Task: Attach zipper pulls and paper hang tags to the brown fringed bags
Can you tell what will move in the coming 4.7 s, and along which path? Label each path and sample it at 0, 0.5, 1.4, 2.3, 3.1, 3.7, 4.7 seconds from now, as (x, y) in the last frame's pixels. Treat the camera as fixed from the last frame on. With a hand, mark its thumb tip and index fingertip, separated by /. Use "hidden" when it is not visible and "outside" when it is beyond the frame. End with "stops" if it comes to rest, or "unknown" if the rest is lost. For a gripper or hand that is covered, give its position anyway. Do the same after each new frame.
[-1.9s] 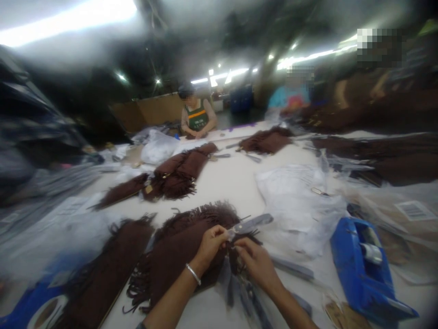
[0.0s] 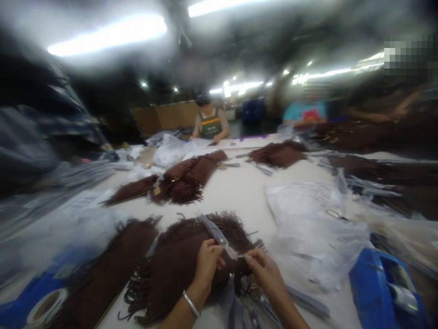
plastic-wrapped zipper pull: (214, 230) (219, 233) (219, 233) (216, 226) (214, 228) (218, 225) (227, 230)
left hand: (221, 244)/(217, 242) (244, 278)/(245, 293) (243, 288)/(238, 284) (230, 253)/(233, 252) (227, 250)/(233, 250) (225, 251)/(231, 243) (223, 258)/(224, 265)
right hand: (246, 256)/(248, 263) (249, 275)/(248, 282) (247, 279)/(246, 284) (248, 261)/(248, 265) (244, 259)/(244, 264) (241, 262)/(238, 264) (245, 270)/(240, 266)

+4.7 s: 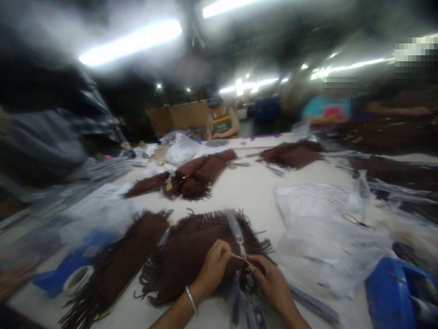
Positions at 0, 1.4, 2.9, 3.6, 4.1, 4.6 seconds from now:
brown paper hang tag: hidden hidden (244, 278) (247, 278) (244, 277) (230, 284)
left hand: (229, 252)/(230, 258) (238, 257)/(236, 259) (248, 286)/(245, 289) (253, 287)/(244, 279) (246, 287)/(239, 285) (222, 288)/(222, 285)
right hand: (251, 265)/(246, 261) (245, 249)/(242, 252) (248, 277)/(250, 271) unknown

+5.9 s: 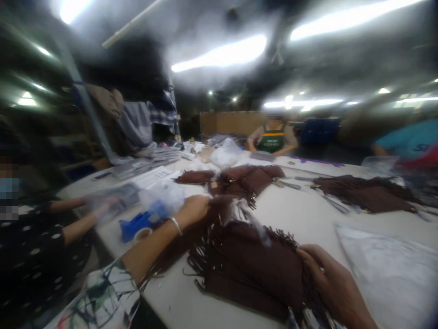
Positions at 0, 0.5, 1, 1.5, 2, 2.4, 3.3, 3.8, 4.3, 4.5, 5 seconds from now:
brown fringed bag: (195, 224) (177, 227) (179, 223) (182, 223) (191, 224) (195, 221) stops
plastic-wrapped zipper pull: (257, 227) (223, 228) (224, 227) (228, 217) (231, 225) stops
stack of brown fringed bags: hidden hidden hidden hidden (349, 252) (349, 252) (328, 234) (320, 218) (321, 223) stops
left hand: (210, 207)/(208, 207) (198, 241)/(193, 216) (192, 225)/(194, 217) (186, 216)/(193, 208) (195, 235)/(201, 222) (200, 233)/(202, 220) (277, 265)/(276, 246) (277, 267)/(276, 247) (281, 276)/(276, 255) (282, 283)/(279, 260) unknown

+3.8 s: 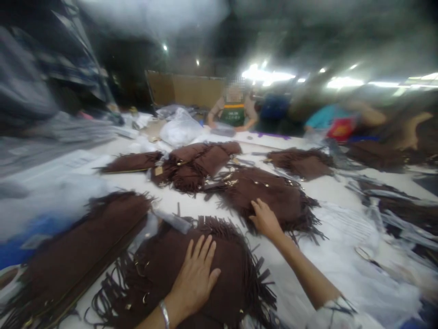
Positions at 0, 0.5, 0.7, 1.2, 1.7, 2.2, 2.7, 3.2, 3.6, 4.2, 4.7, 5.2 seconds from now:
left hand: (217, 270)/(218, 244) (219, 282)/(217, 254) (219, 291)/(219, 262) unknown
right hand: (253, 218)/(250, 204) (253, 257)/(250, 256) (252, 296)/(244, 280) outside unknown

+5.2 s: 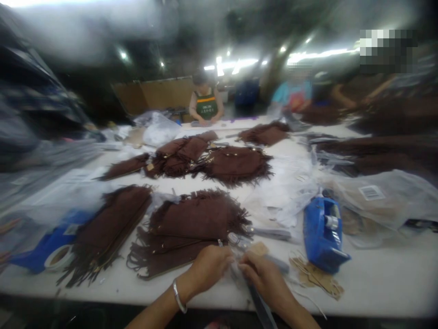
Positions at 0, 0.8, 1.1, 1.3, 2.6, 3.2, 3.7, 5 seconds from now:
plastic-wrapped zipper pull: (275, 262) (279, 260) (280, 259) (278, 258) (268, 254) (203, 198) (184, 206) (194, 225)
left hand: (230, 257)/(230, 266) (229, 238)/(228, 233) (236, 228)/(238, 231) (244, 216)/(247, 217) (242, 247)/(243, 246) (220, 212)/(220, 214) (213, 218)/(213, 222) (233, 255)/(228, 257)
right hand: (243, 265)/(244, 272) (249, 236)/(246, 237) (243, 253)/(243, 259) (243, 236)/(244, 239) (288, 251)/(285, 255) (295, 233)/(292, 233) (236, 228)/(235, 231) (242, 249)/(239, 253)

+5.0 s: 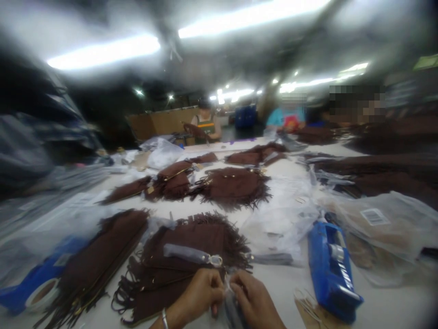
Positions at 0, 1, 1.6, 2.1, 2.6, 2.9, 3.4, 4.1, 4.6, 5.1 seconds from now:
plastic-wrapped zipper pull: (186, 253) (186, 253) (182, 245) (186, 237) (184, 237) (184, 235) (184, 234) (184, 233) (185, 233) (182, 243)
left hand: (227, 288)/(222, 290) (217, 278)/(219, 282) (209, 257)/(209, 256) (210, 253)/(207, 253) (209, 253)/(208, 252) (210, 253)/(208, 251) (209, 252)/(208, 250) (210, 249)/(210, 249) (211, 249)/(210, 251) (205, 255)/(206, 255)
right hand: (236, 280)/(233, 285) (232, 273)/(230, 281) (235, 257)/(233, 261) (234, 255)/(232, 259) (233, 255)/(232, 259) (232, 255)/(230, 258) (231, 256)/(229, 259) stops

